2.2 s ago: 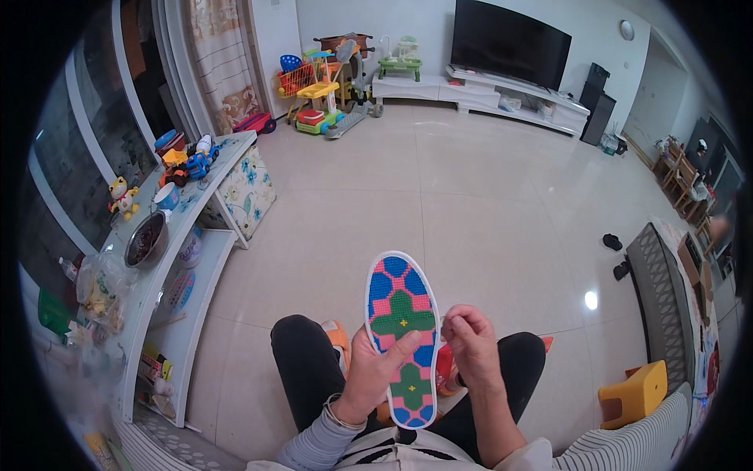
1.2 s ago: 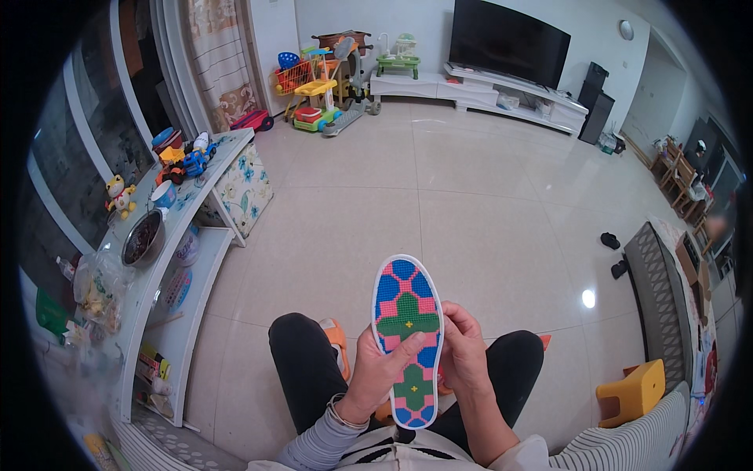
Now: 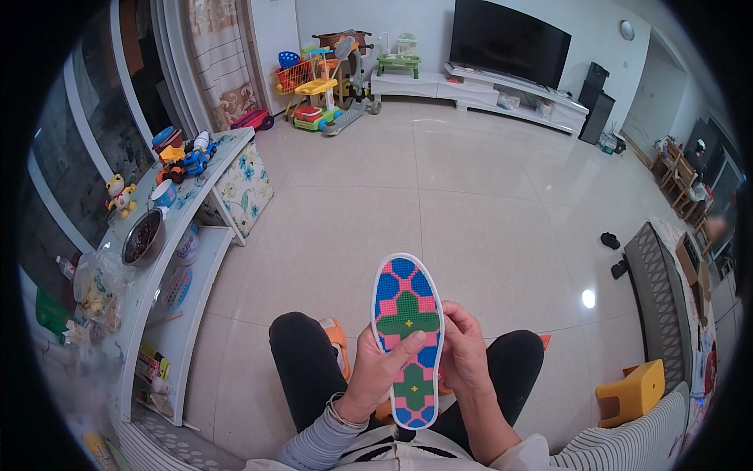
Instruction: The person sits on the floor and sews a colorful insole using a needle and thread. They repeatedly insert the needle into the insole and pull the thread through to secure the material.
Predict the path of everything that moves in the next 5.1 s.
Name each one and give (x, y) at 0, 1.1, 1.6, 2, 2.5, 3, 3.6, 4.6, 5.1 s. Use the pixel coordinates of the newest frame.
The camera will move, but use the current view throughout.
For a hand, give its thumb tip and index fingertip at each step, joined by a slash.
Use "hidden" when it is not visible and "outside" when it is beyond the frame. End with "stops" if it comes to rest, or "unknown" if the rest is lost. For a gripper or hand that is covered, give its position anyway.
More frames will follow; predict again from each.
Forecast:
colorful embroidered insole: hidden (408, 345) (407, 346) (404, 344) (403, 342) (405, 343) (401, 342) (370, 327) (361, 323)
needle with green thread: hidden hidden hidden hidden hidden hidden (433, 326) (568, 368) (651, 346)
right hand: (442, 314)/(435, 313) (440, 317)/(432, 317) (436, 320)/(428, 318) (439, 321)/(430, 319) (439, 316)/(431, 313) (436, 316)/(427, 313) (438, 324)/(436, 311) (613, 362)/(608, 357) (686, 348)/(684, 343)

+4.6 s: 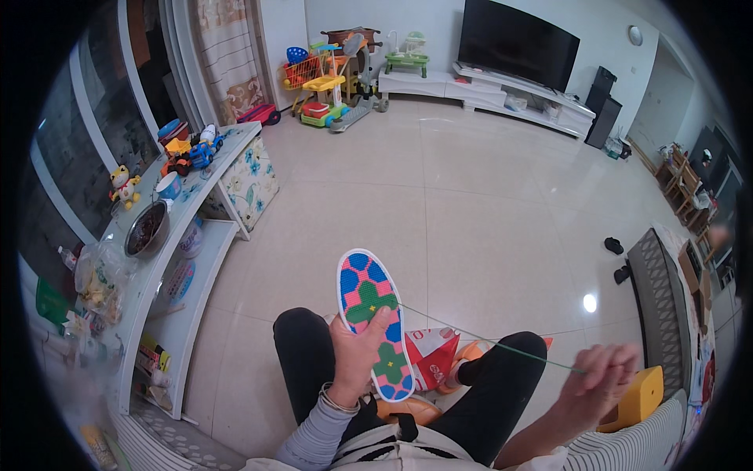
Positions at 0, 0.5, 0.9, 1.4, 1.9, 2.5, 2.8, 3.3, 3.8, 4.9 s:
colorful embroidered insole: (376, 325) (368, 320) (357, 317) (356, 318) (379, 328) (387, 335) (391, 339) (402, 319) (404, 342) (400, 344)
needle with green thread: (574, 370) (654, 351) (661, 340) (661, 335) (568, 356) (426, 326) (426, 325) (422, 318) hidden (451, 314)
left hand: (388, 310)/(386, 303) (374, 304)/(373, 296) (363, 300)/(360, 293) (362, 301)/(360, 293) (391, 318)/(389, 305) unknown
right hand: (619, 365)/(613, 360) (688, 355)/(686, 349) (690, 346)/(688, 340) (683, 339)/(684, 331) (582, 342)/(582, 337) (435, 342)/(436, 330) (434, 341)/(437, 328) (428, 329)/(432, 322) (440, 317)/(418, 320) (471, 303)/(475, 305)

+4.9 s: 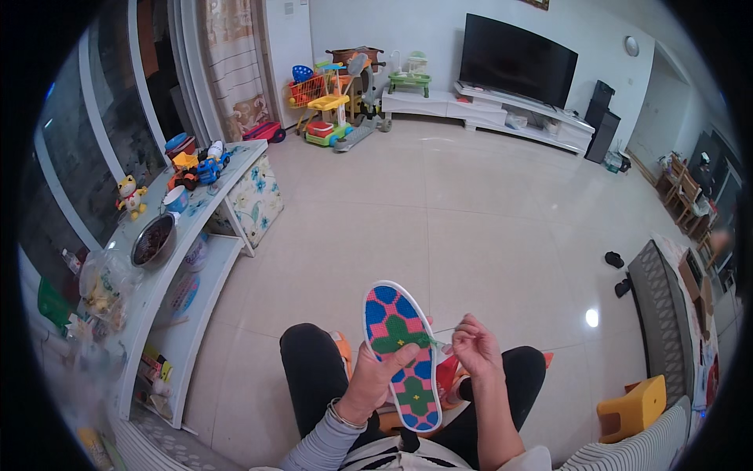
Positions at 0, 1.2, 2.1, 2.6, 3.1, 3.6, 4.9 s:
colorful embroidered insole: (405, 357) (390, 352) (408, 362) (410, 363) (411, 364) hidden (411, 364)
needle with green thread: (453, 330) (577, 340) (440, 337) hidden hidden hidden hidden
left hand: (415, 348)/(410, 320) (396, 338)/(391, 317) (420, 351)/(418, 335) stops
right hand: (472, 319)/(476, 321) (594, 334)/(593, 332) (440, 339)/(431, 336) stops

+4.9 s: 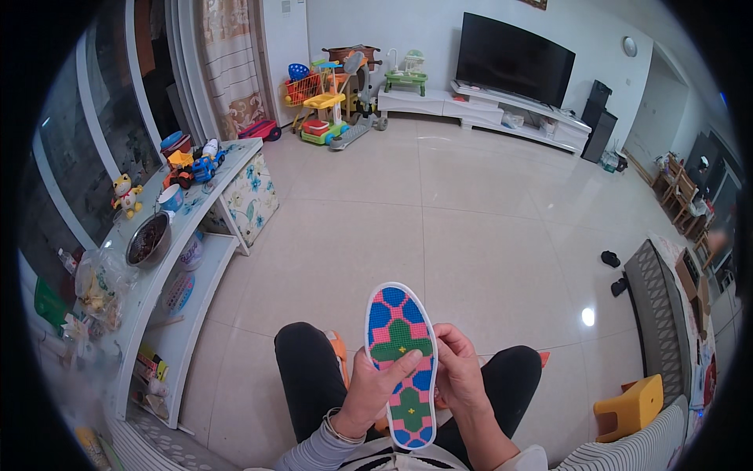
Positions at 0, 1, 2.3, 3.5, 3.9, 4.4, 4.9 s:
colorful embroidered insole: (405, 365) (404, 365) (374, 345) (377, 356) (380, 357) (382, 356) (417, 375)
needle with green thread: hidden hidden (569, 406) (426, 347) (415, 345) (415, 343) hidden
left hand: (414, 353)/(414, 338) (414, 353)/(413, 338) (384, 331)/(384, 326) (388, 347)/(384, 333) (393, 350)/(391, 337) (397, 351)/(394, 338) (417, 373)/(409, 350)
right hand: (437, 335)/(429, 334) (435, 340)/(427, 336) (620, 401)/(613, 400) (439, 370)/(441, 352) (426, 361)/(427, 348) (428, 354)/(424, 346) (425, 360)/(427, 353)

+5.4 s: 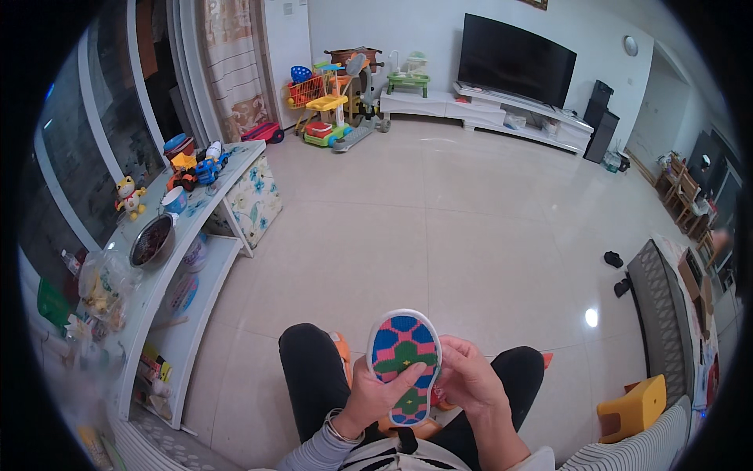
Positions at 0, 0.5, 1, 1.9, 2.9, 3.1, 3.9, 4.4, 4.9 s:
colorful embroidered insole: (406, 367) (406, 369) (395, 372) (376, 363) (400, 366) (400, 366) (401, 366) (401, 367) (397, 359)
needle with green thread: hidden hidden (474, 331) (573, 347) hidden hidden hidden hidden (421, 346)
left hand: (420, 367)/(417, 349) (417, 367)/(417, 346) (399, 365)/(403, 346) (374, 342)/(382, 328) (412, 356)/(410, 339) (411, 355)/(410, 340) unknown
right hand: (439, 346)/(424, 346) (449, 334)/(441, 337) (495, 319)/(495, 309) (584, 346)/(587, 342) (436, 336)/(428, 336) (433, 337)/(426, 338) (434, 337)/(425, 340) (432, 343)/(428, 334) (425, 353)/(425, 344)

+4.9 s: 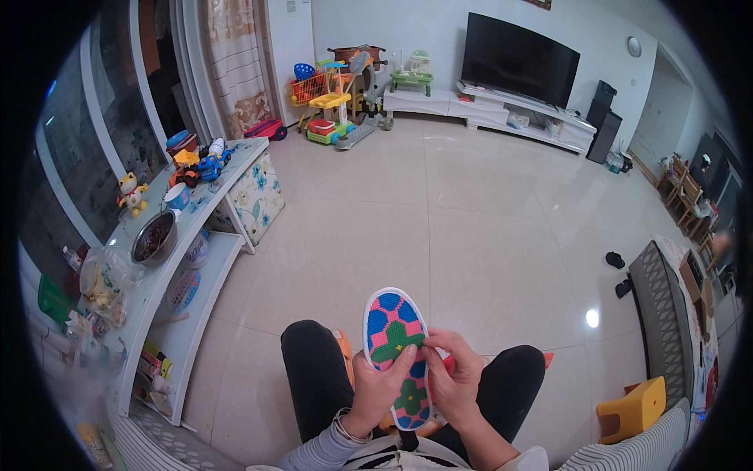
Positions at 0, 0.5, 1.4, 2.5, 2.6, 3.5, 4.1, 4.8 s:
colorful embroidered insole: (399, 357) (365, 339) (320, 325) (385, 358) (384, 358) (411, 370) (415, 380) (415, 369)
needle with green thread: (424, 344) (560, 377) (638, 362) (416, 347) (416, 346) hidden hidden hidden
left hand: (411, 350)/(411, 339) (374, 327)/(374, 323) (322, 311)/(317, 305) (396, 353)/(395, 341) (396, 354)/(395, 341) (408, 364)/(403, 351) (424, 376)/(411, 361) (419, 360)/(414, 348)
right hand: (427, 350)/(428, 341) (602, 368)/(595, 369) (665, 367)/(668, 354) (427, 362)/(428, 353) (429, 360)/(428, 352) (424, 360)/(429, 353) (431, 364)/(428, 358) (430, 357)/(431, 355)

